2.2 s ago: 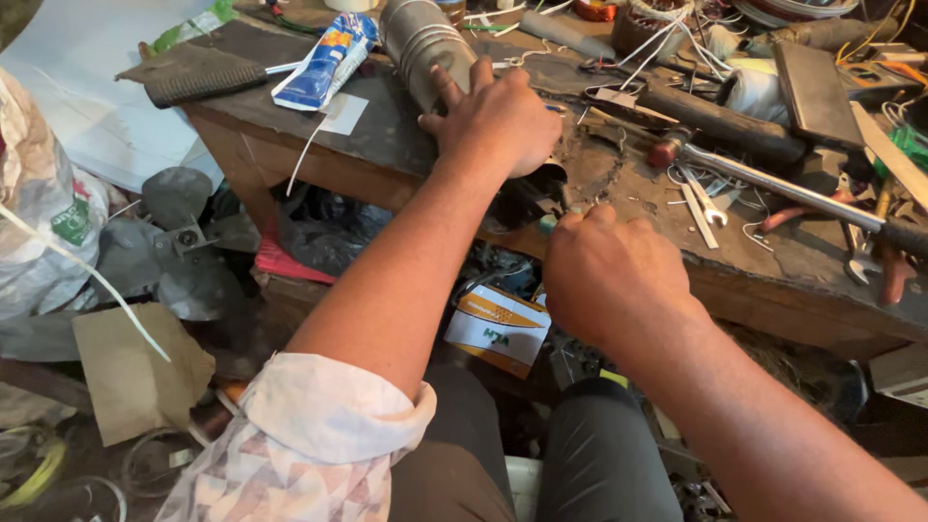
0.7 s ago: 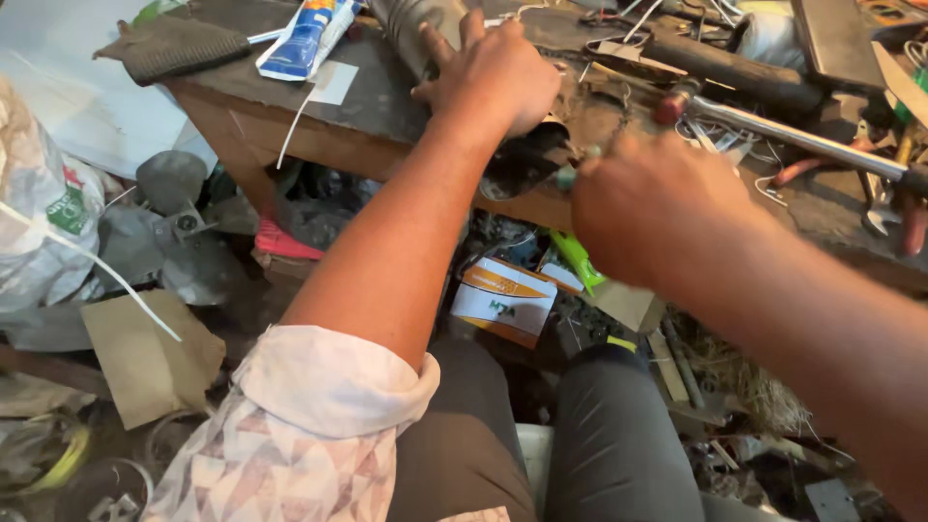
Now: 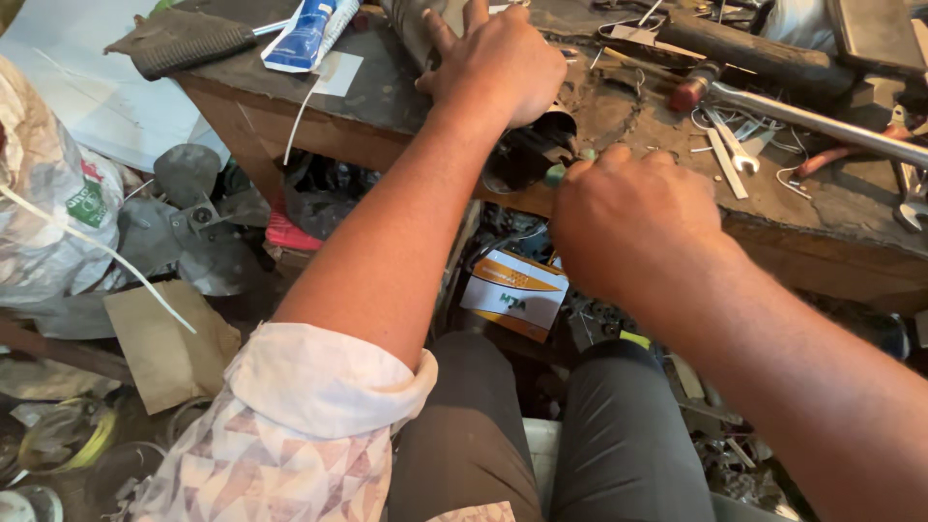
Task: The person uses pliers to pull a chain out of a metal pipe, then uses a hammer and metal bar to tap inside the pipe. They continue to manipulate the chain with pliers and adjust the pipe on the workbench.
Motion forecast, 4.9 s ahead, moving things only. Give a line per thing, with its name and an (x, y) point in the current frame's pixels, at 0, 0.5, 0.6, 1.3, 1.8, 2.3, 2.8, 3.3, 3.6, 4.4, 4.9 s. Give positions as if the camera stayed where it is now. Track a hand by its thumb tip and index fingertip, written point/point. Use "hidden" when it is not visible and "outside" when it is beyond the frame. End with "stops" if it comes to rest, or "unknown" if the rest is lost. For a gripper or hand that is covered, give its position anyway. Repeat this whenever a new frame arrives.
teal-handled long-nose pliers: (560, 170) (551, 172) (548, 168) (572, 195) (557, 175) (549, 170) (529, 173) (580, 192) (559, 174) (559, 193) (552, 184)
left hand: (542, 63)/outside (555, 61)/(520, 2) (552, 64)/(519, 10) (544, 62)/(520, 17) (537, 62)/(518, 12) (550, 57)/(514, 8) (550, 61)/(518, 7) (546, 66)/(517, 7) (544, 64)/(517, 3) (529, 58)/(521, 21) (530, 55)/(518, 21)
right hand: (592, 222)/(606, 206) (584, 218)/(595, 194) (583, 225)/(591, 225) (627, 254)/(621, 242) (591, 234)/(603, 221) (589, 241)/(601, 233) (559, 241)/(573, 238) (625, 250)/(626, 235) (593, 231)/(603, 205) (603, 247)/(600, 233) (590, 246)/(593, 231)

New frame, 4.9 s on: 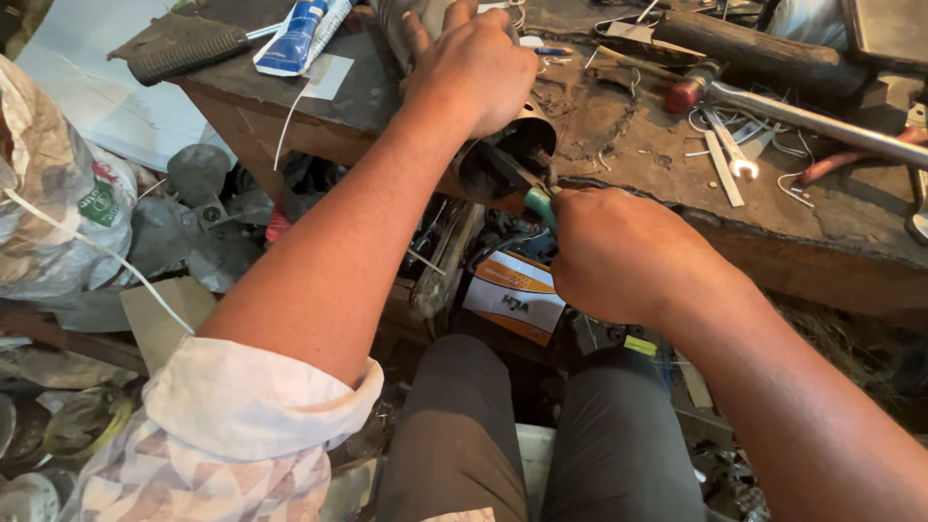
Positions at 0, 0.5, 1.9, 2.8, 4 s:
metal pipe: (442, 51) (460, 65) (449, 50) (457, 63) hidden
teal-handled long-nose pliers: (539, 194) (526, 190) (538, 198) (529, 189) (512, 194)
left hand: (518, 59)/(508, 22) (522, 60)/(511, 22) (519, 45)/(510, 41) (522, 60)/(512, 13) unknown
right hand: (579, 260)/(583, 243) (577, 254)/(582, 247) (569, 269)/(582, 254) (548, 250)/(552, 243) (533, 271)/(553, 238)

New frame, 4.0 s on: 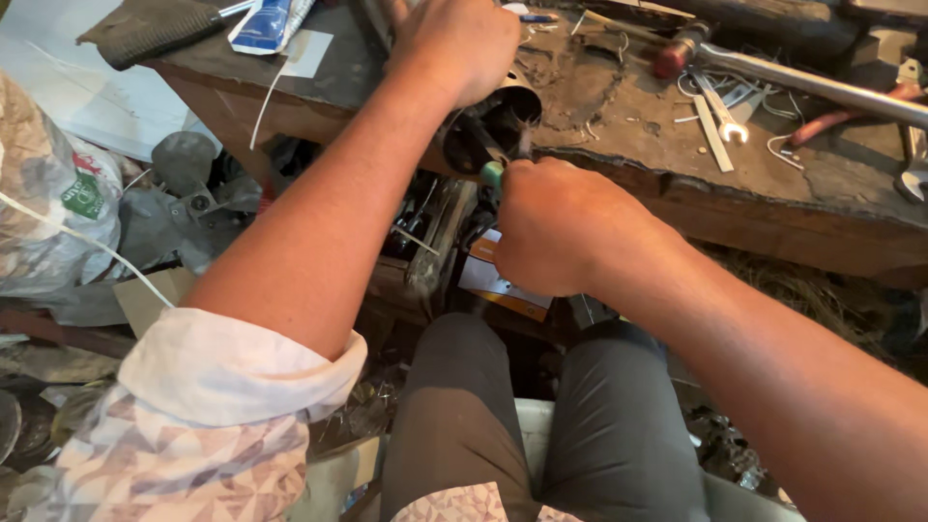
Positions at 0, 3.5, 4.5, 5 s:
right hand: (520, 246)/(539, 213) (545, 232)/(548, 222) (540, 233)/(534, 208) (524, 228)/(534, 208)

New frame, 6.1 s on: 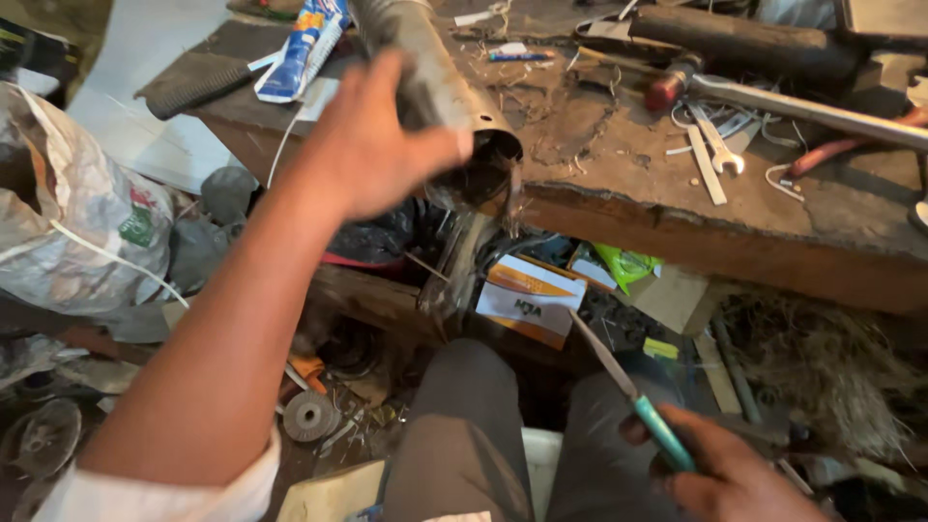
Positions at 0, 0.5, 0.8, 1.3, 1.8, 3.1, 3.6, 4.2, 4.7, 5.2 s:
metal pipe: (432, 80) (431, 85) (446, 118) (436, 88) (418, 58) (413, 23) (422, 27) stops
teal-handled long-nose pliers: (641, 406) (595, 408) (599, 424) (597, 412) (510, 287) (672, 153) (669, 129) stops
red-headed hammer with steel handle: (812, 113) (812, 113) (812, 113) (812, 113) (812, 113) (812, 113) (762, 75) (810, 72) outside hidden
short rusty chain: (513, 191) (516, 182) (512, 187) (478, 212) (487, 193) (473, 163) (483, 168) stops
left hand: (454, 136)/(404, 64) (438, 176)/(415, 117) (443, 180)/(422, 125) (429, 188)/(407, 129) (427, 176)/(383, 104) (372, 63)/(379, 31) (359, 155)/(357, 90) (378, 212)/(374, 151) (519, 302)/(520, 228) (759, 392)/(705, 270)
right hand: (671, 478)/(635, 420) (630, 467)/(600, 420) (640, 494)/(609, 446) (628, 474)/(603, 421) (526, 379)/(513, 308) (681, 206)/(709, 158) (773, 141)/(803, 86) (818, 141)/(847, 74) (876, 30)/(902, 18) outside

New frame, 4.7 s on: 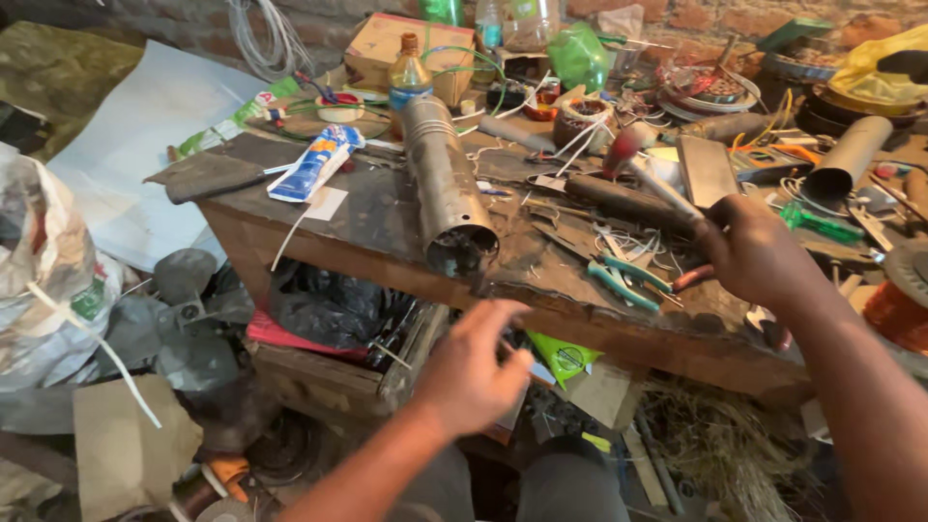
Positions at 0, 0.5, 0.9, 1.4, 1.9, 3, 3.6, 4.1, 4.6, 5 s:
red-headed hammer with steel handle: (682, 203) (791, 187) (766, 288) (683, 316) (632, 384) outside outside (770, 451) (645, 460) (572, 462)
left hand: (523, 353)/(524, 310) (650, 398)/(624, 344) (655, 471)/(652, 415) (598, 477)/(582, 451) (558, 479)/(551, 452) outside outside outside outside outside
right hand: (699, 231)/(711, 227) (795, 187)/(768, 197) (779, 304)/(724, 297) (744, 358)/(663, 322) outside outside outside outside (829, 334)/(787, 307) (694, 348)/(663, 309)

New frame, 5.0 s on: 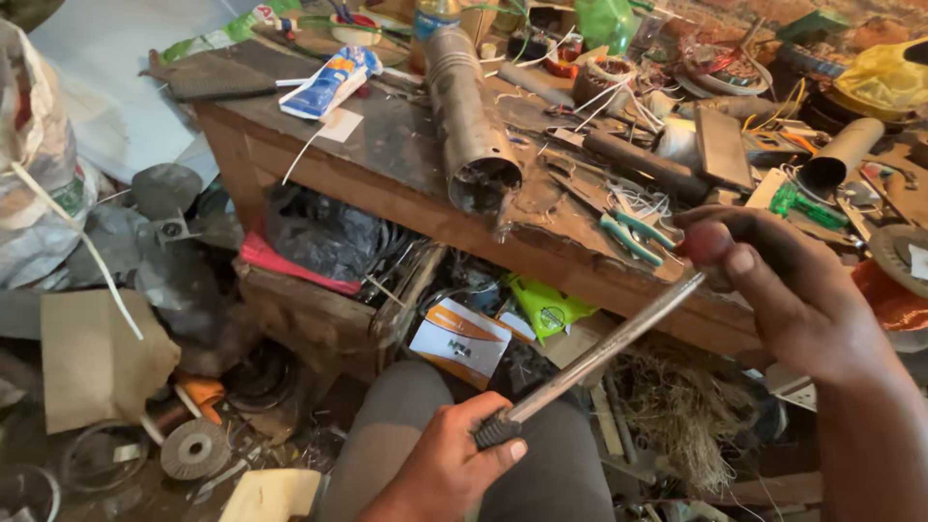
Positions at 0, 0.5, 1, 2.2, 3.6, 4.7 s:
red-headed hammer with steel handle: (609, 345) (594, 338) (627, 322) hidden (790, 400) (673, 351)
flat metal bar: (764, 194) (764, 194) (764, 194) (764, 194) (564, 335) (515, 258)
left hand: (520, 445)/(501, 445) (529, 476)/(517, 471) (577, 464)/(569, 463) (575, 120)/(569, 122) (578, 411)/(583, 398) (529, 278)/(533, 283)
right hand: (724, 256)/(693, 227) (709, 260)/(717, 220) (652, 333)/(611, 320) unknown

